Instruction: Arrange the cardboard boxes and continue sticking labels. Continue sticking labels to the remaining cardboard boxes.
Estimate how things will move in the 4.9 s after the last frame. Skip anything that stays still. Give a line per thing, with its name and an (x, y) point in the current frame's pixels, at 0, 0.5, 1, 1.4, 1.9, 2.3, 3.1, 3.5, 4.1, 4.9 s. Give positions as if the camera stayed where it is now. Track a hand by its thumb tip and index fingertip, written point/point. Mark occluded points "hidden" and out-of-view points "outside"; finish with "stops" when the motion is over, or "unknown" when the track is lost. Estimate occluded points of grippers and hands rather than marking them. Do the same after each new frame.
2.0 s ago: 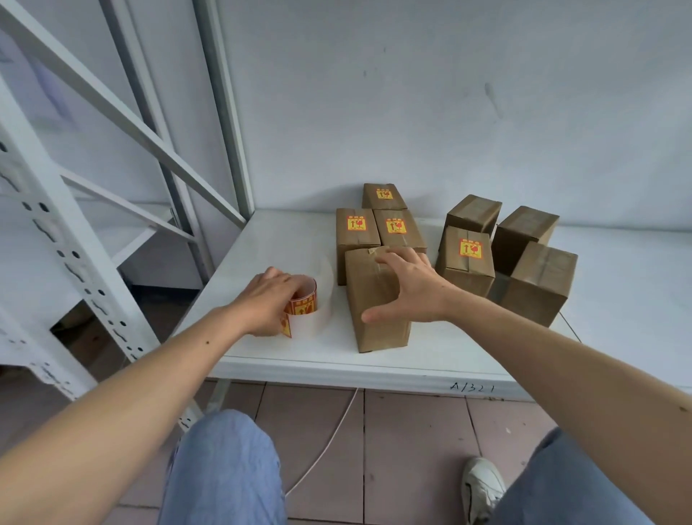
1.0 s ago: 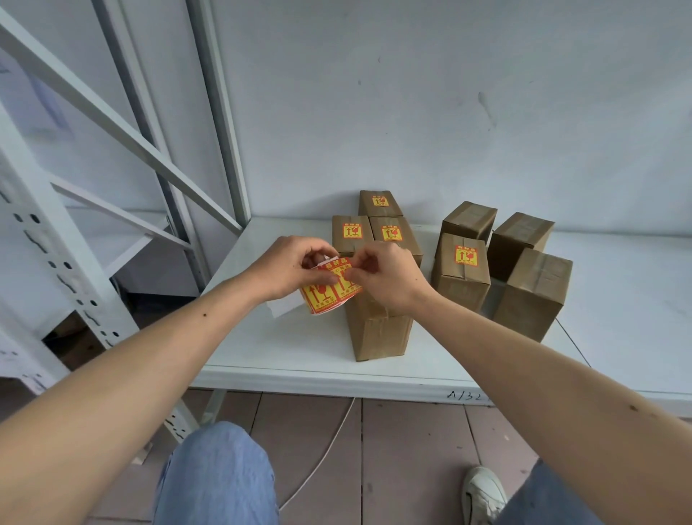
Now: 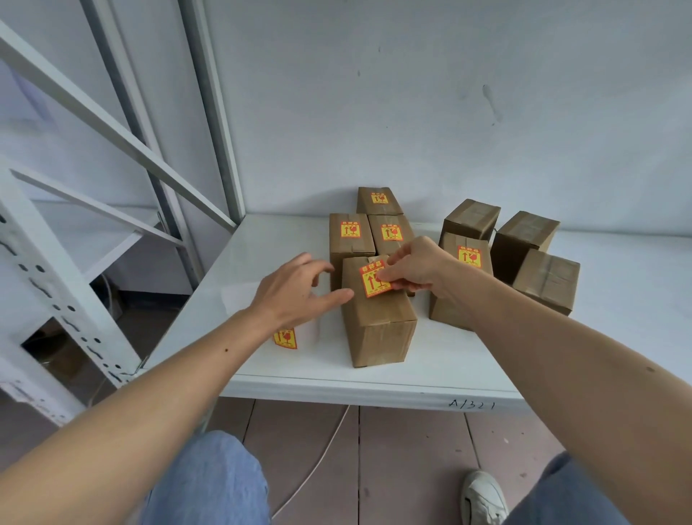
small cardboard box: (378, 313) (380, 312) (380, 312) (379, 312) (385, 313) (357, 292) (335, 276) stops
small cardboard box: (351, 238) (351, 238) (351, 238) (351, 238) (351, 238) (320, 229) (306, 227) stops
small cardboard box: (393, 235) (393, 235) (393, 235) (393, 235) (393, 235) (377, 231) (351, 230) stops
small cardboard box: (463, 273) (463, 273) (463, 273) (463, 273) (459, 285) (462, 281) (417, 260) (422, 256) stops
small cardboard box: (523, 239) (523, 239) (523, 239) (523, 239) (523, 239) (523, 239) (523, 239) (523, 244) (517, 246) (553, 218)
yellow and red fragile sticker: (375, 278) (376, 281) (375, 283) (374, 284) hidden hidden (335, 256) stops
left hand: (353, 287)/(336, 262) (375, 302)/(354, 262) (376, 290)/(355, 268) (374, 290)/(353, 266) (404, 334)/(401, 278) (388, 292)/(375, 262) (401, 293)/(388, 251) (458, 231)/(439, 206) (484, 238)/(471, 219) (486, 228)/(460, 174)
right hand: (373, 274)/(382, 266) (373, 274)/(386, 257) (367, 276)/(393, 248) (369, 268)/(397, 255) (450, 266)/(454, 256) (459, 285)/(462, 268) (431, 269)/(417, 248) (515, 238)/(515, 218) (498, 228)/(523, 230) (510, 200)/(542, 182)

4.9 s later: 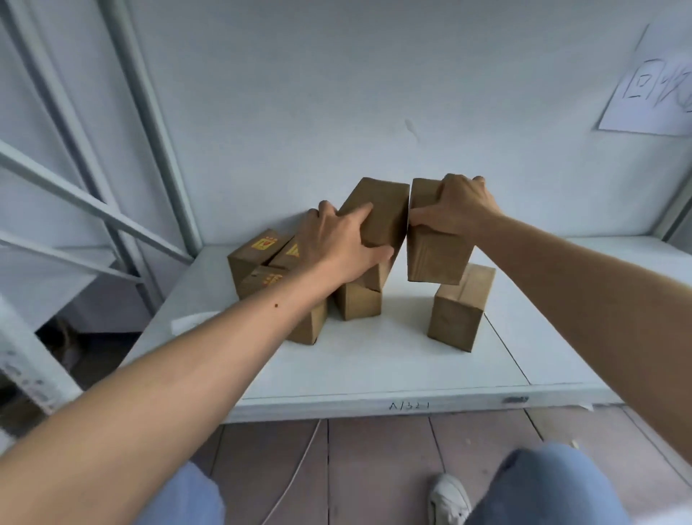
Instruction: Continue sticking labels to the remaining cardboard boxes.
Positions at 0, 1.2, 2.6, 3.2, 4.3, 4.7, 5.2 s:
roll of yellow and red labels: (231, 334) (231, 334) (253, 325) (263, 346) (230, 347) stops
small cardboard box: (372, 232) (335, 340) (329, 343) (329, 343) (338, 336) stops
small cardboard box: (439, 234) (405, 340) (393, 338) stops
yellow and red fragile sticker: hidden hidden (282, 317) (345, 303) (348, 307) stops
left hand: (391, 245)/(369, 201) (360, 355)/(324, 280) (280, 307)/(267, 308) (285, 343)/(265, 341) (346, 310)/(328, 305) stops
right hand: (412, 220)/(440, 203) (378, 305)/(407, 286) (284, 298)/(288, 299) (347, 302)/(360, 295) (346, 304)/(362, 294) (351, 285)/(372, 284) (344, 295)/(370, 291)

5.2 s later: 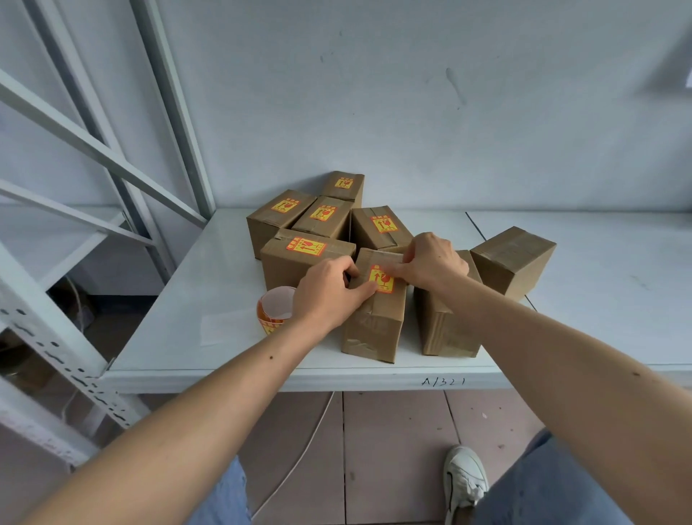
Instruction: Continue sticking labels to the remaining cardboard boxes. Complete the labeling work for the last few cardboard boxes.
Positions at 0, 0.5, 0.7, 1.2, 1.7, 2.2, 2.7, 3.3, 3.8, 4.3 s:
roll of yellow and red labels: (278, 310) (278, 310) (282, 332) (287, 296) (316, 284) (306, 304) (309, 331) (302, 309) stops
small cardboard box: (449, 312) (449, 312) (449, 312) (449, 312) (449, 312) (449, 312) (449, 312) (460, 304) stops
yellow and red fragile sticker: hidden hidden hidden hidden (345, 269) (413, 245) (454, 263) (448, 269) (448, 275) (447, 278)
left hand: (378, 280)/(358, 275) (331, 279)/(326, 267) (293, 345)/(294, 302) (293, 291)/(304, 272) (325, 265)/(325, 255) (307, 288)/(301, 285) (328, 305)/(311, 289) (449, 290)/(419, 261) (456, 294)/(421, 275) (454, 294)/(419, 272)
right hand: (378, 263)/(406, 260) (372, 274)/(388, 261) (360, 278)/(367, 265) (308, 290)/(314, 263) (346, 251)/(351, 252) (422, 240)/(430, 239) (457, 262)/(468, 249) (449, 264)/(464, 251) (452, 268)/(463, 242) (449, 256)/(473, 258)

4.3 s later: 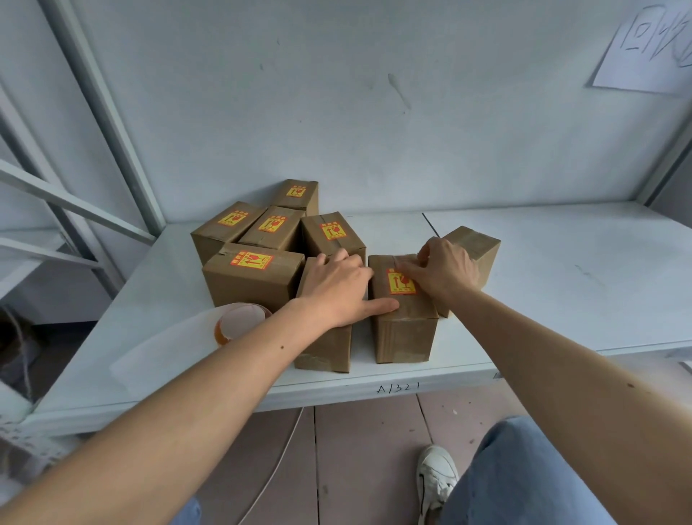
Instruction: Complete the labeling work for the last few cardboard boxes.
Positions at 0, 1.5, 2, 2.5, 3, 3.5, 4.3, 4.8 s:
roll of yellow and red labels: (241, 326) (241, 326) (241, 326) (241, 326) (241, 326) (241, 326) (237, 350) (262, 332)
small cardboard box: (333, 236) (333, 236) (333, 236) (333, 236) (339, 227) (344, 210) stops
small cardboard box: (325, 332) (325, 332) (325, 332) (328, 316) (350, 291) (349, 254) (344, 243) (344, 243)
small cardboard box: (403, 310) (418, 240) (407, 230) stops
small cardboard box: (474, 255) (474, 256) (409, 320) (403, 323) (404, 322) (388, 307) stops
yellow and red fragile sticker: (401, 281) (409, 220) stops
left hand: (399, 300)/(368, 279) (419, 257)/(411, 220) (374, 289)/(354, 244) (339, 343)/(343, 285) (354, 309)/(352, 274) (336, 267)/(339, 229) (217, 335)/(238, 330) (280, 312)/(283, 306)
right hand: (396, 261)/(420, 261) (497, 263)/(464, 224) (442, 324)/(385, 281) (385, 329)/(391, 267) (400, 344)/(383, 281) (384, 330)/(373, 273) (306, 315)/(308, 287) (291, 308)/(295, 292)

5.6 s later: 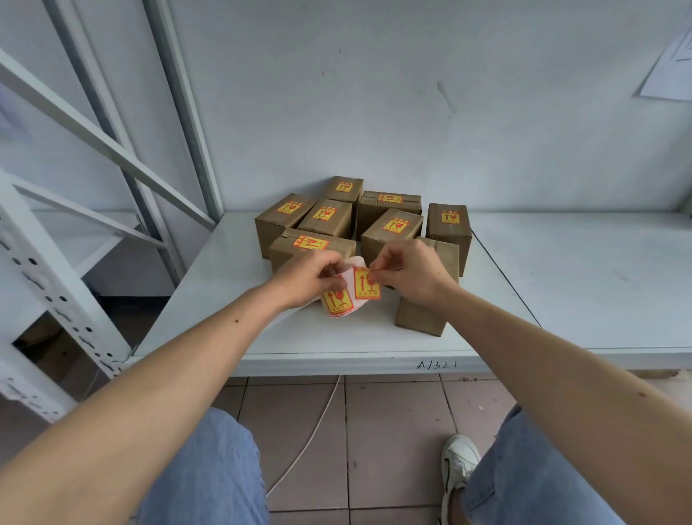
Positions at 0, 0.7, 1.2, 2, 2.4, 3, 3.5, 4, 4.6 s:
roll of yellow and red labels: (342, 290) (368, 277) stops
yellow and red fragile sticker: (367, 284) (440, 257) (439, 259) stops
left hand: (345, 282)/(344, 278) (393, 276)/(369, 268) (424, 272)/(418, 255) (431, 260)/(416, 260) (433, 263)/(414, 260) (434, 263)/(416, 258) (432, 262)/(415, 259) (432, 265)/(414, 257) (431, 276)/(416, 260)
right hand: (369, 276)/(377, 273) (440, 258)/(454, 242) (438, 259)/(455, 241) (430, 259)/(449, 225) (432, 263)/(445, 228) (426, 245)/(451, 241) (429, 269)/(446, 244) (438, 245)/(450, 242) (433, 272)/(447, 252)

